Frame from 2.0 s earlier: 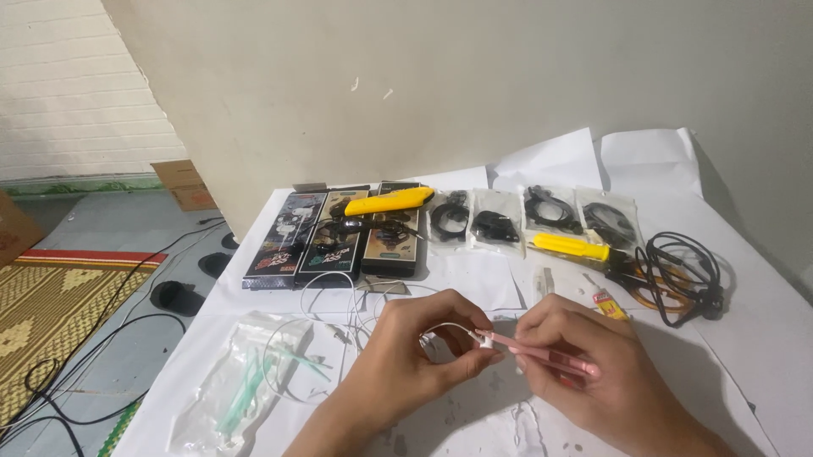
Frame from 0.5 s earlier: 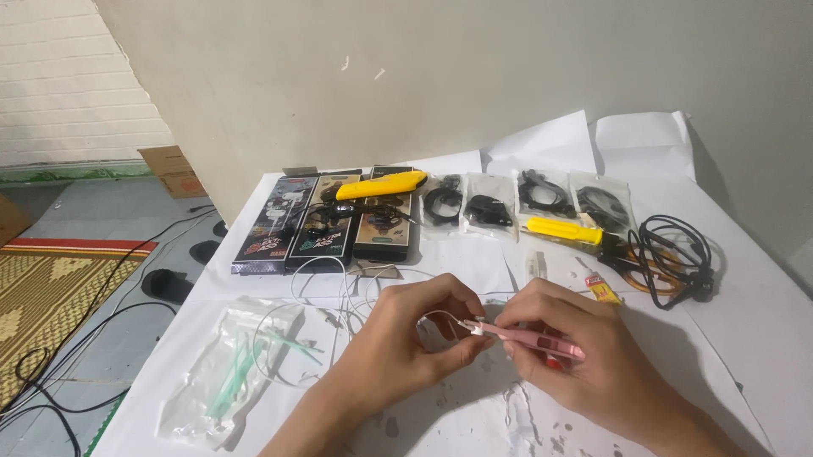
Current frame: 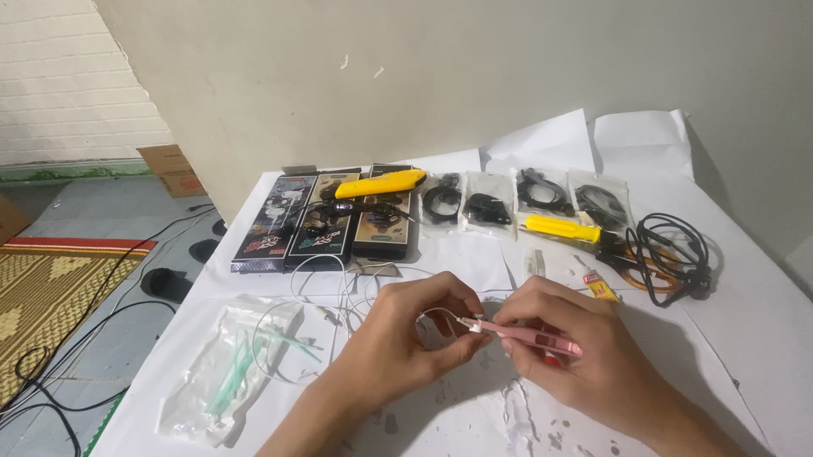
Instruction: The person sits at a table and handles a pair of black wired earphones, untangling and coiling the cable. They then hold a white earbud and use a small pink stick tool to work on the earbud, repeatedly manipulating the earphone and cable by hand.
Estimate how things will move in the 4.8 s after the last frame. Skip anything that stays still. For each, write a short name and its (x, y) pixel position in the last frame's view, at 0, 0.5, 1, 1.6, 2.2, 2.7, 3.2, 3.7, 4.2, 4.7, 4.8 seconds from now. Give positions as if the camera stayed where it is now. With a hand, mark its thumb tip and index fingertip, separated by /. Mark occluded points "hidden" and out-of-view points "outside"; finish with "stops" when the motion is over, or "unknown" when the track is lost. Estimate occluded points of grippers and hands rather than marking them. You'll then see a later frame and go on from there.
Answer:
white wired earphones: (475, 326) (475, 326) (472, 304) (470, 308) (479, 311) (481, 308) (483, 307) (483, 311) (460, 291) (478, 334) (475, 347)
small pink stick tool: (523, 335) (523, 333) (521, 329) (503, 312) (501, 314) (508, 305) (504, 309) (502, 314) (608, 250) (528, 281) (513, 289)
left hand: (486, 342)/(480, 320) (485, 345)/(479, 321) (471, 331)/(473, 293) (476, 339)/(469, 311) (481, 338)/(480, 316) (481, 339)/(476, 318) (481, 339)/(483, 314) (485, 339)/(483, 318) (470, 313)/(470, 288) (483, 348)/(485, 334) (479, 362)/(484, 341)
right hand: (506, 354)/(499, 334) (504, 351)/(502, 340) (503, 345)/(509, 331) (507, 335)/(507, 320) (512, 326)/(506, 314) (512, 321)/(514, 313) (514, 324)/(514, 314) (510, 324)/(510, 311) (573, 261)/(574, 253) (540, 286)/(525, 292) (528, 295)/(516, 298)

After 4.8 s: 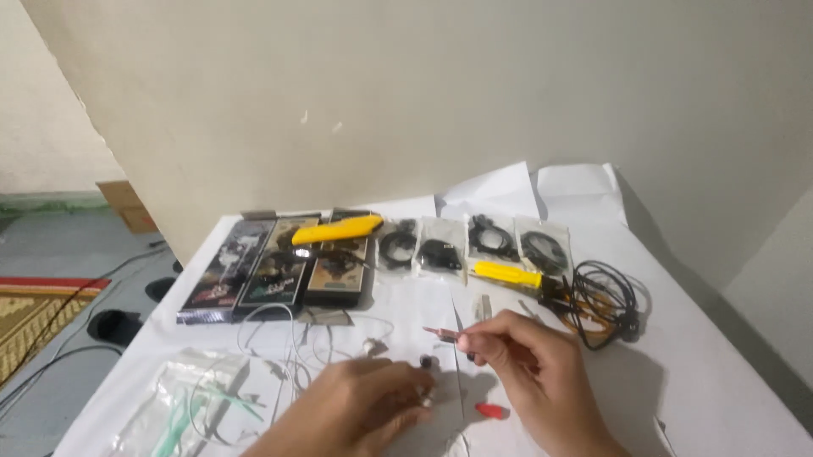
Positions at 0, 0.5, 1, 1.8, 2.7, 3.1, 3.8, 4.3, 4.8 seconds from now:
white wired earphones: (426, 400) (419, 386) (416, 367) (421, 354) (427, 361) (430, 367) (422, 361) (428, 367) (428, 366)
small pink stick tool: (460, 339) (463, 368) (461, 362) (476, 349) (464, 381) (461, 377) (452, 372) (465, 393) (463, 394)
left hand: (428, 416)/(436, 392) (420, 397)/(428, 379) (414, 390)/(422, 363) (425, 383)/(420, 342) (432, 388)/(423, 358) (429, 387)/(425, 365) (421, 377)/(426, 354) (428, 391)/(422, 368) (426, 385)/(417, 375)
right hand: (473, 345)/(464, 348) (453, 388)/(448, 371) (461, 379)/(456, 372) (470, 364)/(468, 355) (461, 379)/(449, 370) (463, 382)/(456, 380) (465, 380)/(468, 372) (459, 388)/(455, 390) (458, 390)/(457, 394)

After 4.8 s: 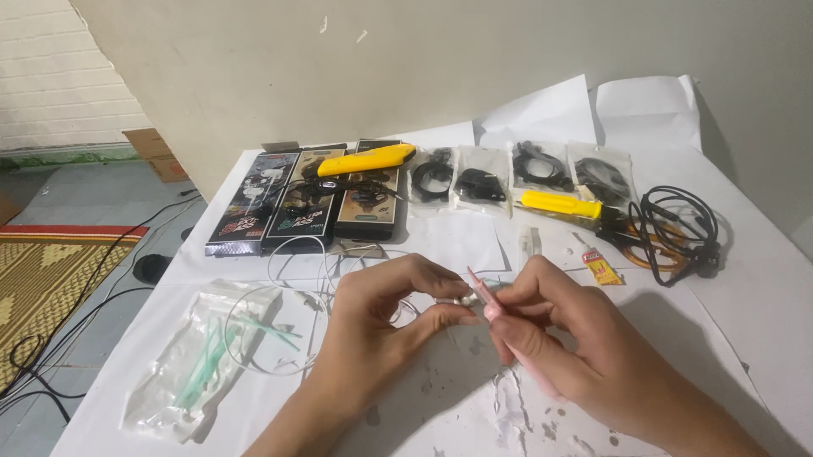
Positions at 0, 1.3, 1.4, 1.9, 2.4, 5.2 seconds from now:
white wired earphones: (469, 298) (474, 313) (471, 311) (464, 319) (467, 319) hidden
small pink stick tool: (506, 330) (497, 304) (495, 301) (491, 305) (496, 300) hidden
left hand: (466, 318)/(456, 308) (483, 341)/(479, 307) (484, 341)/(478, 307) (480, 335)/(469, 313) (482, 338)/(458, 321) unknown
right hand: (500, 326)/(498, 329) (501, 326)/(513, 316) (500, 325)/(512, 317) (500, 319)/(504, 320) (504, 308)/(507, 310) unknown

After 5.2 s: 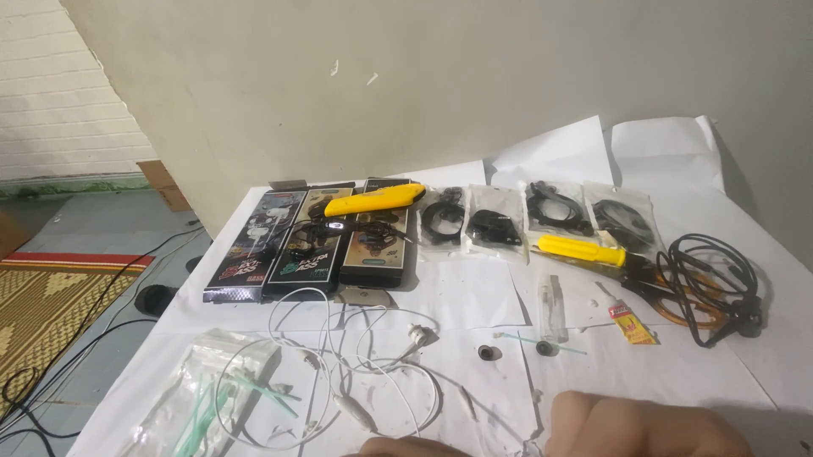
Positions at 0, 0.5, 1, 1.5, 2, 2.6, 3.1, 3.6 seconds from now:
white wired earphones: hidden (346, 407) (514, 397) (506, 398) (508, 419) (511, 423) (507, 418) (510, 425)
small pink stick tool: hidden hidden (554, 394) (533, 396) (538, 411) (545, 404) stops

